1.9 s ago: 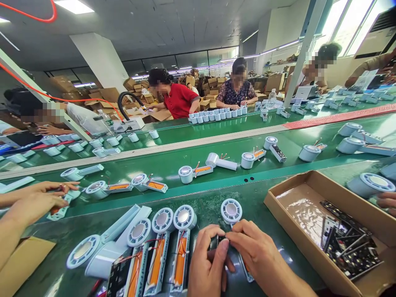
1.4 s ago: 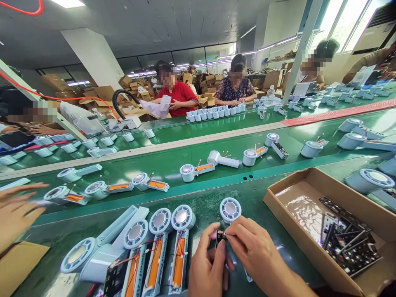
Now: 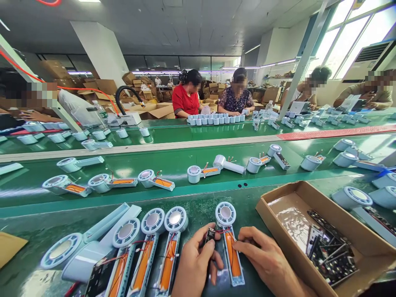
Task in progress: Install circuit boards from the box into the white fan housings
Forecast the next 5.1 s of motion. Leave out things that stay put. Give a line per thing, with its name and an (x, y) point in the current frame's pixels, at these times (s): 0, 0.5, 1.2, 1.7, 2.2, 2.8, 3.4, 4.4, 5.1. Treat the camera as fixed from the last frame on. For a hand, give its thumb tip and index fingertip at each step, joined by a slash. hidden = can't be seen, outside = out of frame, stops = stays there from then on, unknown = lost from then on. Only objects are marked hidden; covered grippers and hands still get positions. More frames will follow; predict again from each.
black circuit board: (209, 239) (214, 246) (219, 241) (220, 251) (222, 266) (245, 230) (247, 244) (244, 243) (246, 249)
left hand: (216, 237)/(216, 226) (214, 246)/(219, 227) (216, 252)/(218, 226) (218, 252)/(220, 230) (217, 259)/(212, 222) (231, 235)/(233, 214) (231, 231)/(230, 210) (226, 234)/(223, 203) (226, 240)/(222, 206)
right hand: (243, 248)/(233, 249) (227, 235)/(222, 241) (228, 239)/(221, 250) (226, 238)/(218, 240) (229, 261)/(210, 247) (251, 236)/(245, 235) (250, 254)/(237, 230) (237, 239)/(232, 230) (242, 251)/(238, 236)

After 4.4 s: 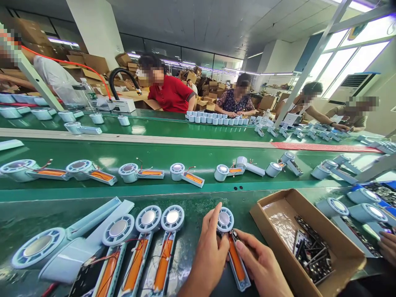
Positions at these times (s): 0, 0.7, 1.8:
black circuit board: (241, 245) (242, 251) (239, 255)
right hand: (237, 241)/(229, 232) (238, 252)/(234, 237) (244, 253)/(235, 238)

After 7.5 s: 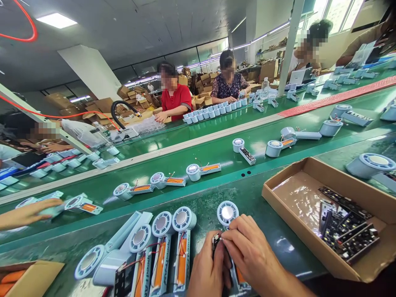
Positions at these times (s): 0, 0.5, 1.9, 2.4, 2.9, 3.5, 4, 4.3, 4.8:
left hand: (225, 239)/(228, 242) (224, 241)/(229, 250) (222, 243)/(219, 228) unknown
right hand: (230, 237)/(222, 242) (228, 237)/(222, 247) (235, 234)/(229, 242) (233, 245)/(225, 250) (229, 238)/(228, 247) (228, 240)/(234, 252) (254, 238)/(242, 235) (245, 240)/(238, 246) (235, 238)/(226, 245)

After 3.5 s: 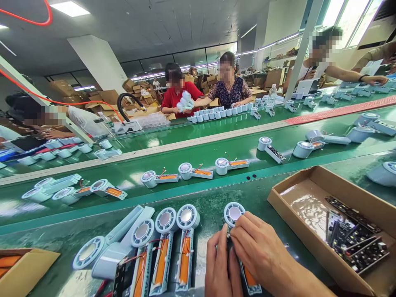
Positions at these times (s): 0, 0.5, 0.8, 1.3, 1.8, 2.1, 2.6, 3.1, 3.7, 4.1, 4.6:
white fan housing with orange battery: (238, 235) (238, 235) (238, 235) (238, 235) (238, 235) (238, 235) (238, 235) (238, 235) (244, 250) stops
black circuit board: (226, 242) (223, 243) (222, 243) (227, 253) (227, 255) (230, 255) (236, 255) (230, 277) (275, 244) (262, 253) (268, 258)
left hand: (228, 252)/(226, 229) (226, 241)/(221, 225) (227, 242)/(221, 224) (227, 251)/(227, 231) (229, 254)/(232, 233) (228, 255)/(231, 231) (229, 261)/(234, 232) (226, 264)/(212, 222) (245, 239)/(243, 216) (242, 238)/(241, 216) (238, 236)/(239, 205)
right hand: (234, 241)/(240, 255) (264, 241)/(251, 237) (253, 243)/(246, 249) (243, 240)/(234, 247) (242, 243)/(235, 252) (243, 243)/(236, 250) (240, 245)/(234, 253) (241, 264)/(223, 255) (266, 243)/(268, 240) (272, 261)/(251, 242) (257, 241)/(251, 249)

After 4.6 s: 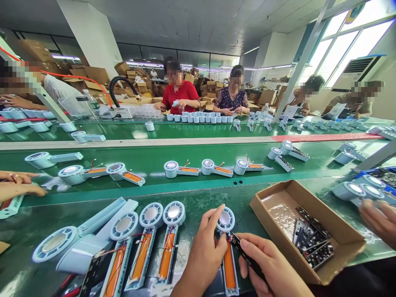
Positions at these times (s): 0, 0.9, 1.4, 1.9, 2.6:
black circuit board: (246, 254) (235, 250) (240, 253) (237, 251) (239, 256)
left hand: (221, 235)/(225, 207) (224, 240)/(221, 209) stops
right hand: (239, 238)/(231, 247) (230, 240)/(228, 240) (235, 251)/(234, 242) (236, 250)/(235, 239) (250, 279)/(243, 258)

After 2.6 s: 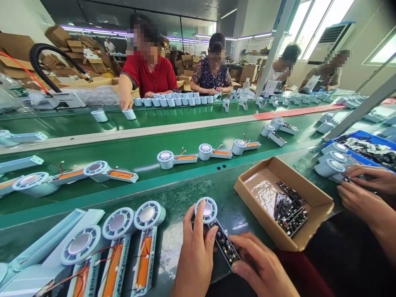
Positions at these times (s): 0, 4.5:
white fan housing with orange battery: (215, 231) (216, 145)
black circuit board: (225, 243) (221, 151)
left hand: (209, 227)/(204, 203) (195, 228)/(196, 225)
right hand: (236, 263)/(228, 244) (226, 246)/(223, 223)

